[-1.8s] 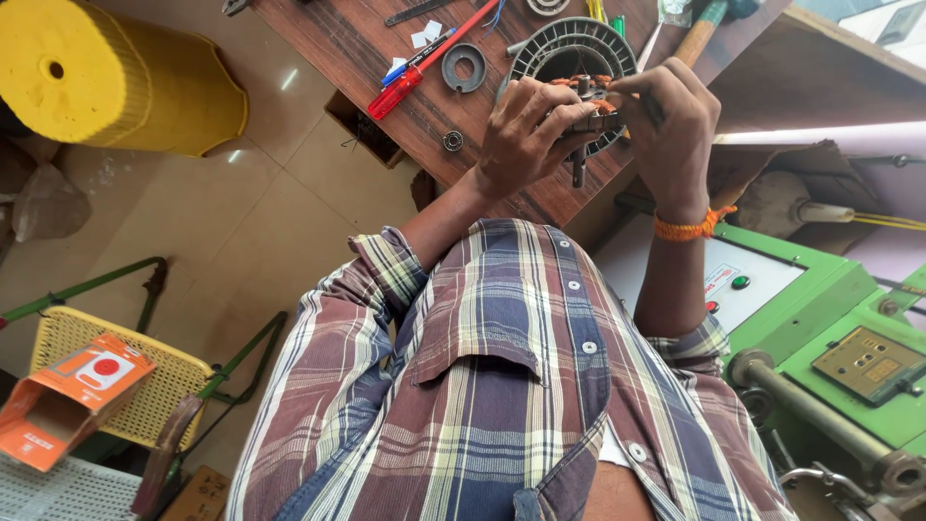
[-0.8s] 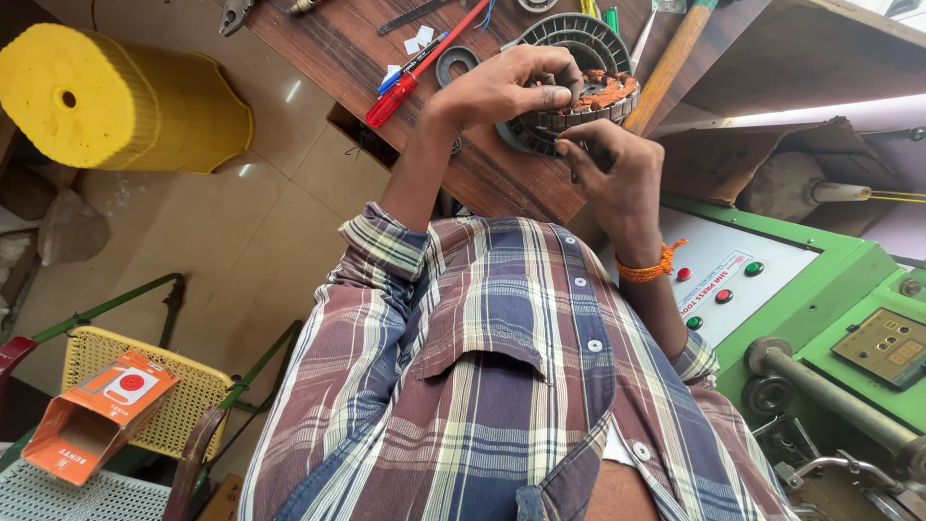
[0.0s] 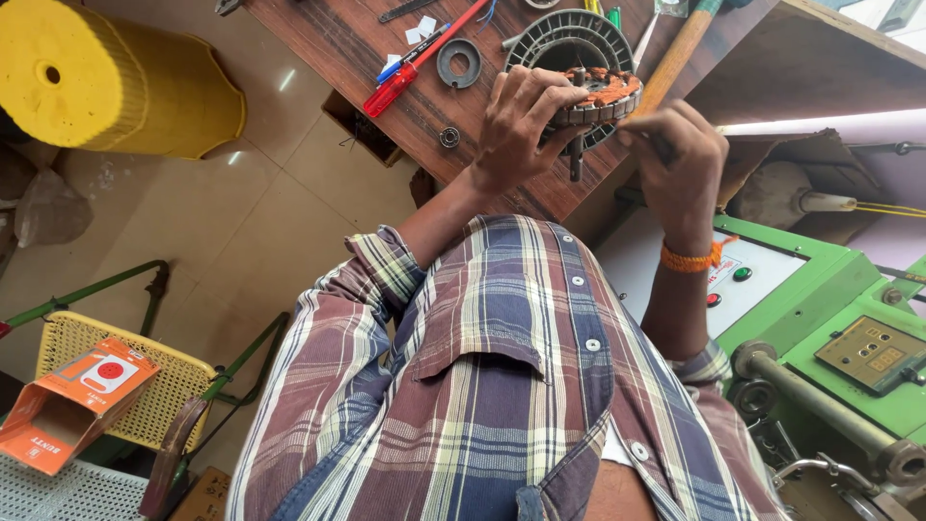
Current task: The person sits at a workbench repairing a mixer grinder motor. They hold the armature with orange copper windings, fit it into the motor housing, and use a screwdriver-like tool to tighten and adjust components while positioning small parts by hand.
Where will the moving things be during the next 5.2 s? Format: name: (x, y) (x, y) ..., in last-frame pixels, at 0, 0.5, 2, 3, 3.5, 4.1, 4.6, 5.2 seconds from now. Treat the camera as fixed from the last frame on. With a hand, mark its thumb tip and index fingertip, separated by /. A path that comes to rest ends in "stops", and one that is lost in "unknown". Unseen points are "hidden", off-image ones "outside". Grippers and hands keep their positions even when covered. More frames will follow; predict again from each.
motor armature with orange copper windings: (586, 103) (582, 101) (584, 103) (570, 109) (564, 106) (559, 98) (563, 95) (577, 76)
left hand: (586, 126)/(580, 91) (592, 117)/(581, 87) (588, 130)/(579, 99) (584, 132)/(573, 103) (575, 142)/(567, 96) (574, 118)/(559, 85) (575, 67)/(571, 46) (548, 74)/(553, 70)
right hand: (624, 135)/(632, 127) (607, 69)/(618, 61) (632, 126)/(646, 124) (611, 84)/(612, 77) (589, 100)/(596, 91) (590, 65)/(592, 56) (578, 53)/(598, 47) (555, 123)/(563, 126)

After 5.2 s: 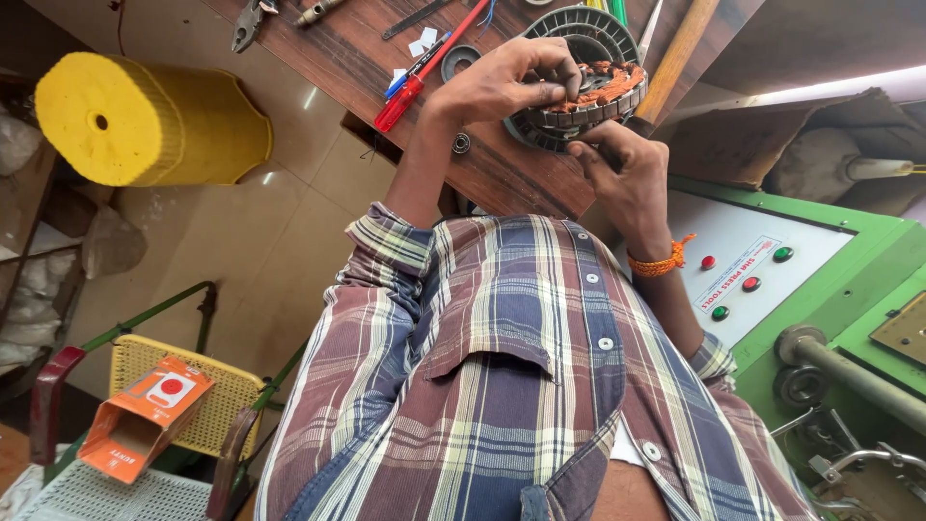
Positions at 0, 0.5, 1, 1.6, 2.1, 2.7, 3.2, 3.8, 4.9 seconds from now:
left hand: (562, 98)/(566, 94) (583, 92)/(585, 88) (607, 128)/(600, 88) (612, 113)/(590, 78) (569, 103)/(574, 97) (603, 133)/(592, 93) (601, 126)/(585, 95) (578, 95)/(582, 89) (594, 121)/(581, 94)
right hand: (572, 144)/(580, 146) (593, 155)/(590, 152) (647, 137)/(645, 127) (610, 52)/(614, 46) (581, 135)/(590, 133) (627, 148)/(625, 140) (606, 69)/(608, 66) (598, 99)/(615, 93) (648, 97)/(653, 92)

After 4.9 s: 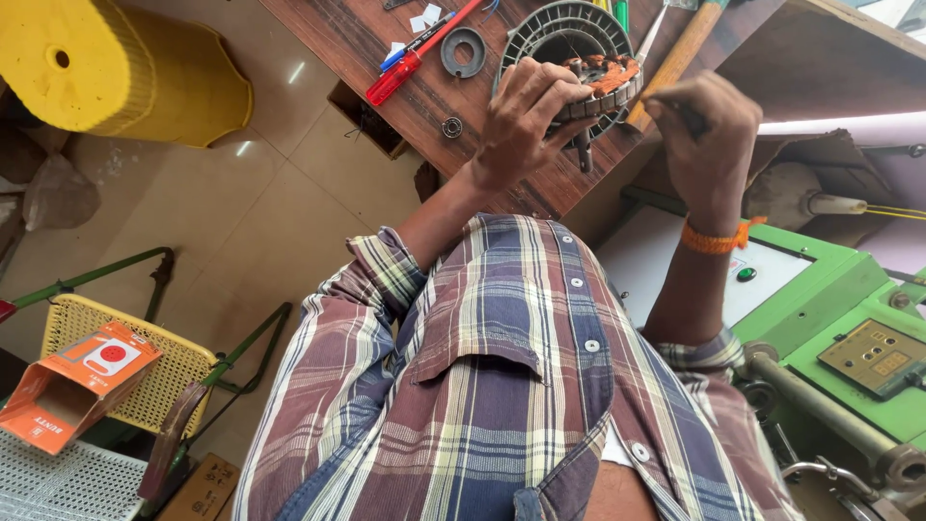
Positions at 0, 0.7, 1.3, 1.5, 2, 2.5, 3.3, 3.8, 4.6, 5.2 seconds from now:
left hand: (594, 121)/(586, 92) (613, 59)/(609, 45) (572, 97)/(581, 70) (579, 126)/(589, 81) (582, 116)/(583, 57) (605, 92)/(585, 62) (575, 76)/(590, 59) (598, 107)/(592, 71) (609, 55)/(602, 38) (604, 54)/(611, 47)
right hand: (650, 104)/(656, 99) (619, 36)/(639, 38) (579, 138)/(582, 138) (594, 132)/(595, 138) (659, 113)/(671, 113) (623, 13)/(632, 9) (555, 123)/(561, 120) (657, 133)/(672, 132) (625, 20)/(640, 15) (628, 34)/(642, 38)

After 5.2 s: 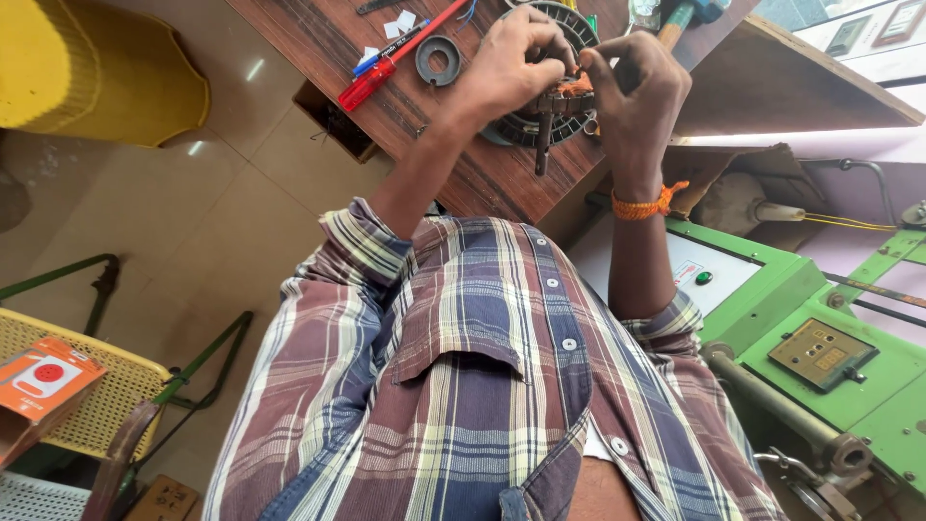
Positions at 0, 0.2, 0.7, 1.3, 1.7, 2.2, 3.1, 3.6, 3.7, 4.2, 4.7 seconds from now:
motor armature with orange copper windings: (554, 95) (554, 91) (559, 91) (557, 88) (553, 83) (553, 91) (545, 91) (532, 91) (527, 93) (533, 86) (536, 84)
left hand: (566, 67)/(573, 61) (546, 77)/(556, 75) (558, 86)/(564, 63) (569, 110)/(564, 75) (577, 58)/(570, 31) (540, 84)/(551, 81) (559, 109)/(550, 76) (548, 56)/(545, 44) (530, 70)/(533, 63) (503, 79)/(517, 76) (536, 110)/(527, 70)
right hand: (588, 50)/(601, 54) (554, 111)/(561, 107) (549, 150)/(550, 150) (598, 58)/(606, 58) (579, 33)/(591, 29) (531, 123)/(539, 129) (584, 61)/(586, 60) (552, 43)/(573, 42) (557, 56)/(573, 55) (509, 125)/(514, 119) (552, 134)/(553, 125)

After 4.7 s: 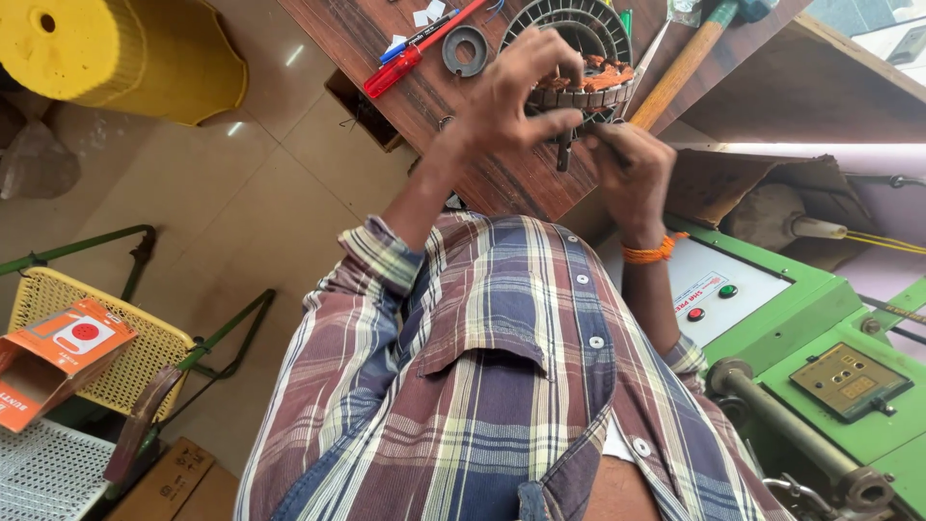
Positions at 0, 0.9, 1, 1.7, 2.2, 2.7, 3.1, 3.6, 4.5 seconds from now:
motor armature with orange copper windings: (577, 90) (576, 96) (575, 97) (581, 96) (624, 105) (661, 112) (660, 106) (619, 99) (625, 94)
left hand: (575, 114)/(570, 76) (595, 65)/(583, 50) (587, 70)/(584, 63) (565, 90)/(577, 84) (628, 131)/(626, 97) (671, 137)/(672, 107) (693, 69)/(689, 51) (595, 78)/(600, 80) (622, 113)/(623, 83)
right hand: (589, 138)/(591, 130) (602, 51)/(616, 48) (608, 59)/(622, 59) (559, 129)/(563, 126) (650, 160)/(655, 153) (720, 72)/(729, 76) (701, 50)/(712, 42) (593, 120)/(599, 118) (684, 109)/(692, 108)

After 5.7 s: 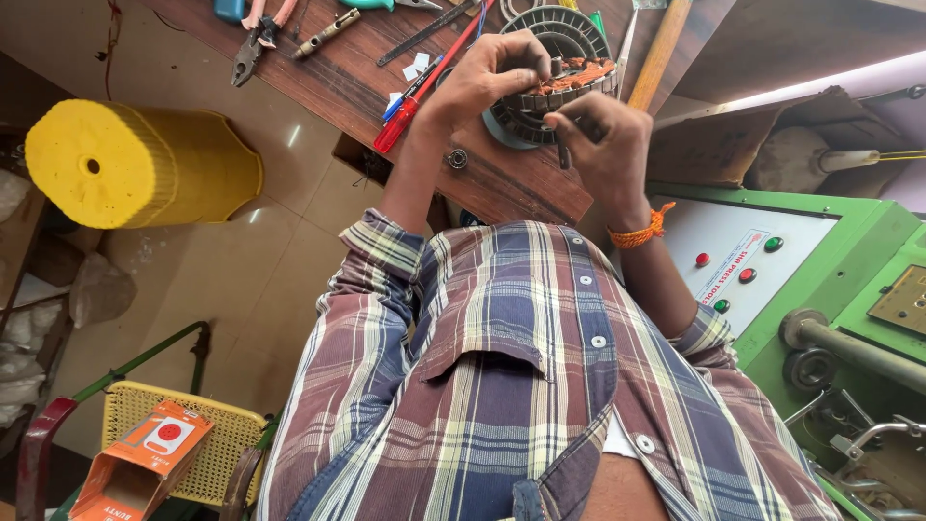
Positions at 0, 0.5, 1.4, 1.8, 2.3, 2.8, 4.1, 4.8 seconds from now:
motor armature with orange copper windings: (564, 88) (560, 88) (584, 88) (576, 95) (578, 91) (576, 98) stops
left hand: (538, 79)/(547, 78) (546, 98)/(549, 62) (587, 110)/(580, 77) (582, 114)/(575, 72) (584, 110)/(574, 77) (573, 80)/(577, 77) (580, 116)/(565, 87) (549, 99)/(555, 93)
right hand: (551, 116)/(564, 116) (568, 135)/(573, 140) (610, 30)/(616, 31) (622, 137)/(624, 129) (603, 34)/(603, 22) (597, 71)/(603, 64) (585, 55)/(591, 48) (587, 124)/(598, 121)

